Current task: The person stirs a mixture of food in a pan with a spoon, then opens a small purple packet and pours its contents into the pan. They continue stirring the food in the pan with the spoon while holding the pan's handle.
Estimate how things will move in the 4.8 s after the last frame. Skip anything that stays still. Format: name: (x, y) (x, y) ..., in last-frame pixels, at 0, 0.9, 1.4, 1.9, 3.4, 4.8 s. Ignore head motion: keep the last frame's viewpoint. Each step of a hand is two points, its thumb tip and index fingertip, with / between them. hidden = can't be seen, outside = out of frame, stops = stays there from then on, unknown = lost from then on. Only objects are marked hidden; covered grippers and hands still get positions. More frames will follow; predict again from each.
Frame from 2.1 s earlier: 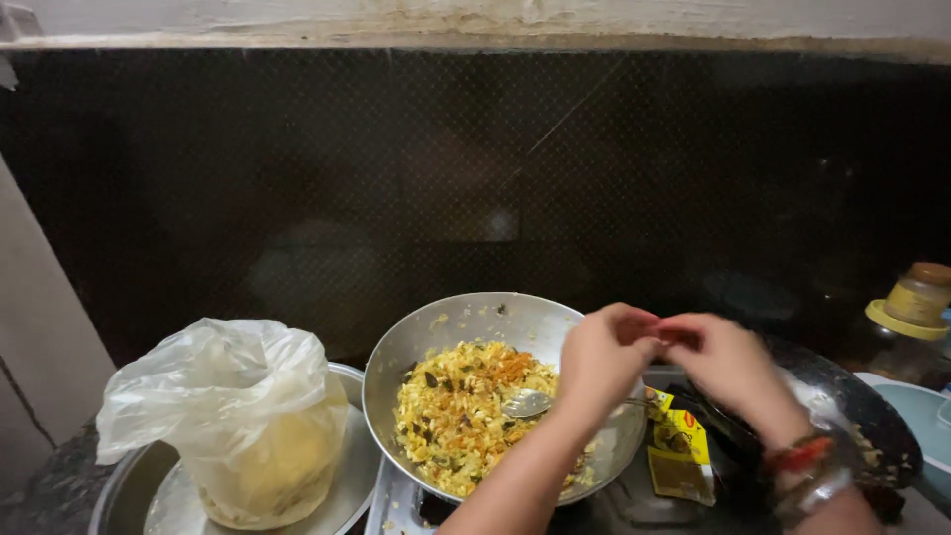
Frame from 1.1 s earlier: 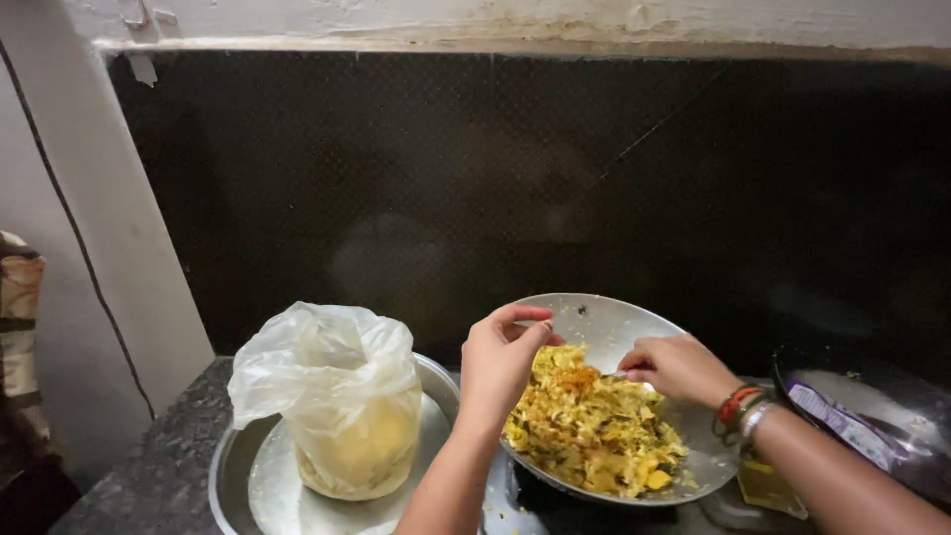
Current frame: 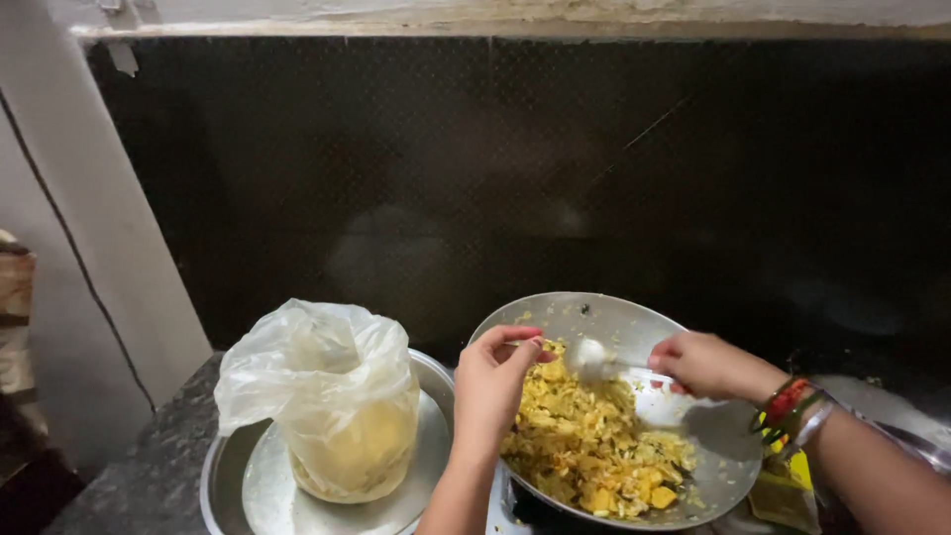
metal spork-style spoon: (621, 367) (543, 365) (634, 382) (624, 339) (636, 357) (615, 374)
left hand: (534, 342)/(538, 335) (517, 343)/(521, 337) (512, 337)/(519, 330) (533, 342)/(539, 336) (524, 343)/(532, 338) (514, 348)/(521, 341)
right hand: (649, 370)/(654, 389) (582, 357)/(546, 356) (697, 368)/(662, 371) (681, 348)/(639, 335) (674, 361)/(672, 372) (669, 361)/(634, 368)

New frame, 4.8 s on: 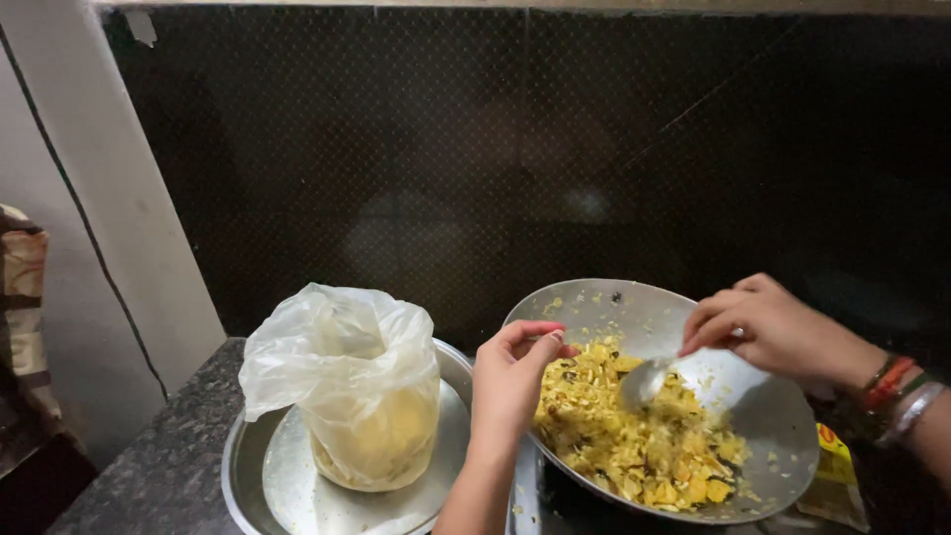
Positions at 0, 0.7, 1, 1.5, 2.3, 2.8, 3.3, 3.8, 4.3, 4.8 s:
metal spork-style spoon: (664, 367) (681, 416) (645, 385) (604, 431) (686, 382) (632, 407) (672, 330) (597, 403) (696, 323) (677, 334)
right hand: (715, 356)/(677, 362) (689, 424)/(700, 424) (670, 375)/(678, 387) (638, 415)/(654, 426) (698, 400)/(709, 384) (663, 403)/(658, 394) (704, 337)/(697, 327) (653, 387)/(607, 388) (740, 332)/(724, 328) (718, 347)/(689, 332)

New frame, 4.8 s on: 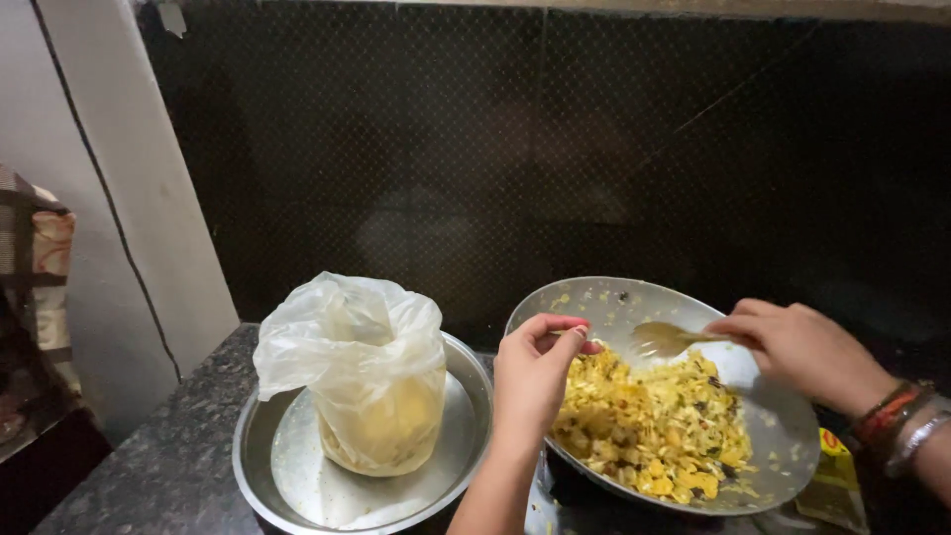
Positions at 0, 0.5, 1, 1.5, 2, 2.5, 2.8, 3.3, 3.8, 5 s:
metal spork-style spoon: (692, 337) (680, 405) (722, 346) (711, 439) (687, 351) (672, 403) hidden hidden hidden hidden
left hand: (578, 331)/(583, 327) (581, 330)/(588, 324) (584, 331)/(592, 326) (590, 331)/(595, 327) (583, 335)/(589, 331) (628, 360)/(629, 351) (705, 352)/(653, 308) (755, 404)/(665, 286) (708, 405)/(708, 391) (712, 407)/(712, 393)
right hand: (734, 352)/(705, 336) (692, 409)/(703, 425) (755, 353)/(743, 343) (726, 443)/(738, 454) (731, 354)/(730, 366) (695, 402)/(712, 404) (714, 336)/(653, 326) (687, 398)/(630, 314) (687, 392)/(642, 374) (690, 391)/(648, 373)

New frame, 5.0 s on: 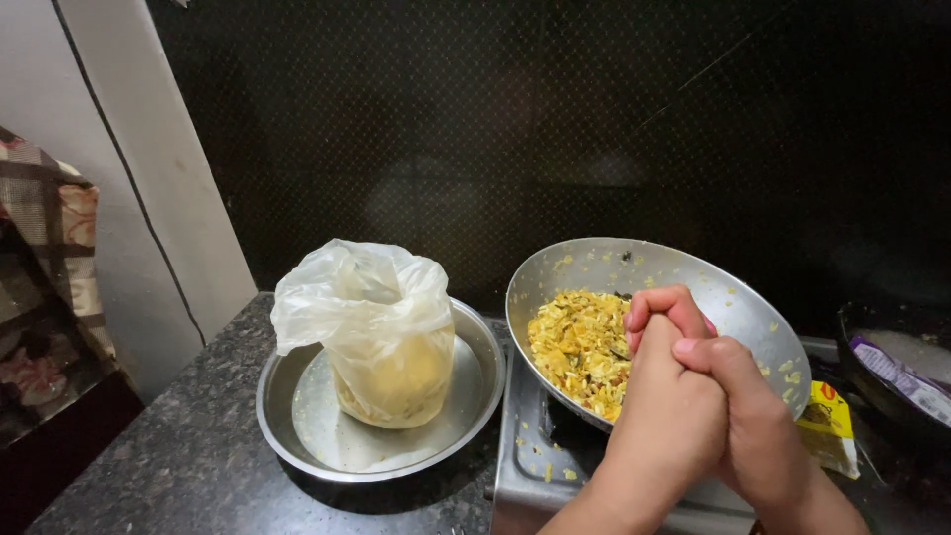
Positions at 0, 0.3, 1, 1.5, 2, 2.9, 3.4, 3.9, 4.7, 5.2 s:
metal spork-style spoon: hidden hidden (662, 371) (722, 299) (705, 298) (668, 321) (692, 307) (590, 310) (670, 306) (622, 329)
left hand: (706, 361)/(706, 347) (705, 359)/(702, 345) (618, 264)/(579, 225) (609, 269)/(581, 236) (611, 266)/(588, 238) (601, 275)/(584, 256) (523, 248)/(551, 251) (489, 244)/(526, 247) (515, 249)/(545, 260) (509, 249)/(538, 259)
right hand: (683, 346)/(643, 330) (679, 347)/(638, 333) (681, 387)/(689, 377) (742, 305)/(735, 296) (743, 307)/(715, 293) (703, 312)/(696, 324) (729, 312)/(720, 306) (627, 312)/(593, 309) (707, 315)/(694, 301) (648, 322)/(627, 319)

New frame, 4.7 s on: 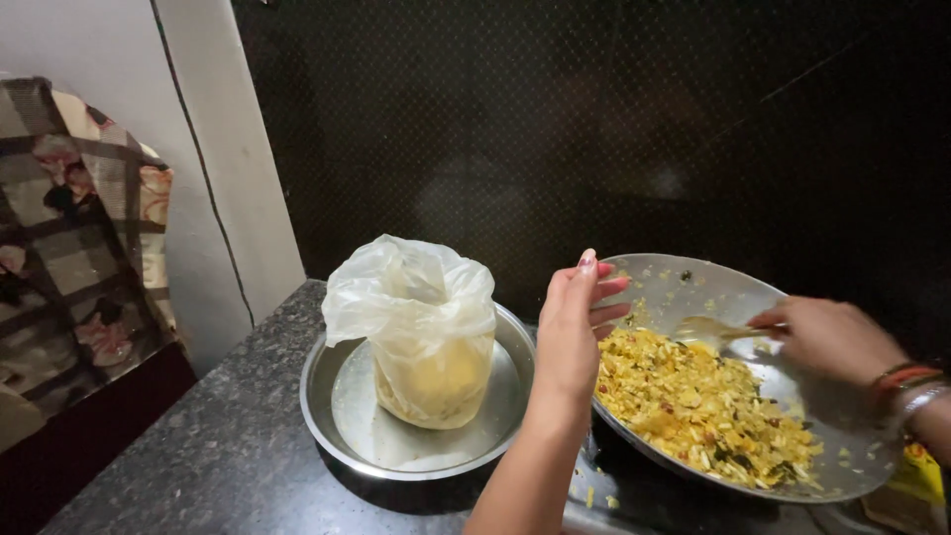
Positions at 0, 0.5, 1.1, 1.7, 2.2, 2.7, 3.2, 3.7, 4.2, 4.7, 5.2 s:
metal spork-style spoon: (731, 331) (679, 351) (748, 356) (797, 347) (742, 391) (691, 383) (750, 395) (739, 319) (662, 314) (725, 340) (822, 398)
left hand: (583, 259)/(611, 272) (577, 258)/(603, 271) (605, 258)/(622, 271) (616, 265)/(624, 266) (630, 274)/(633, 270) (613, 267)/(613, 260) (615, 267)/(614, 264) (609, 267)/(608, 263) (586, 273)/(587, 267) (595, 272)/(597, 269) (612, 269)/(610, 265)
right hand: (774, 345)/(759, 329) (709, 347)/(685, 342) (794, 359)/(773, 351) (833, 359)/(818, 335) (756, 391)/(763, 408) (729, 380)/(728, 395) (766, 389)/(775, 398) (806, 332)/(781, 320) (716, 334)/(680, 314) (793, 336)/(752, 333) (864, 383)/(835, 383)

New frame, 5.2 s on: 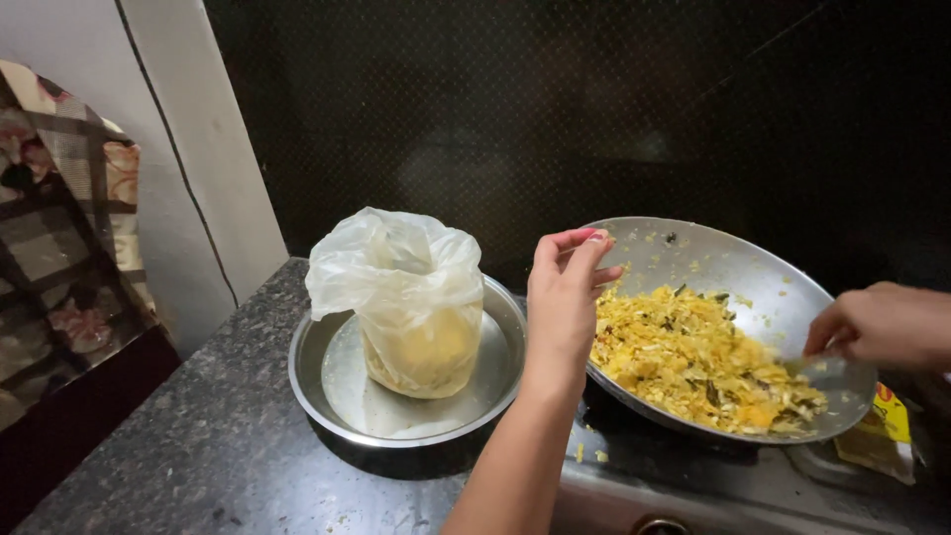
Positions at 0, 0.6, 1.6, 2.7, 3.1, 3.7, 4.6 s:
metal spork-style spoon: (802, 361) (711, 303) (722, 347) (792, 306) (658, 278) (743, 315) (807, 364)
left hand: (596, 237)/(595, 234) (591, 238)/(588, 232) (589, 241)/(586, 237) (586, 243)/(586, 239) (577, 248)/(575, 244) (585, 251)/(585, 245) (598, 252)/(594, 245)
right hand: (843, 345)/(816, 346) (745, 306)/(738, 314) (738, 356)/(731, 357) (829, 308)/(824, 302) (716, 279)/(671, 272) (816, 309)/(769, 314) (837, 364)/(817, 356)

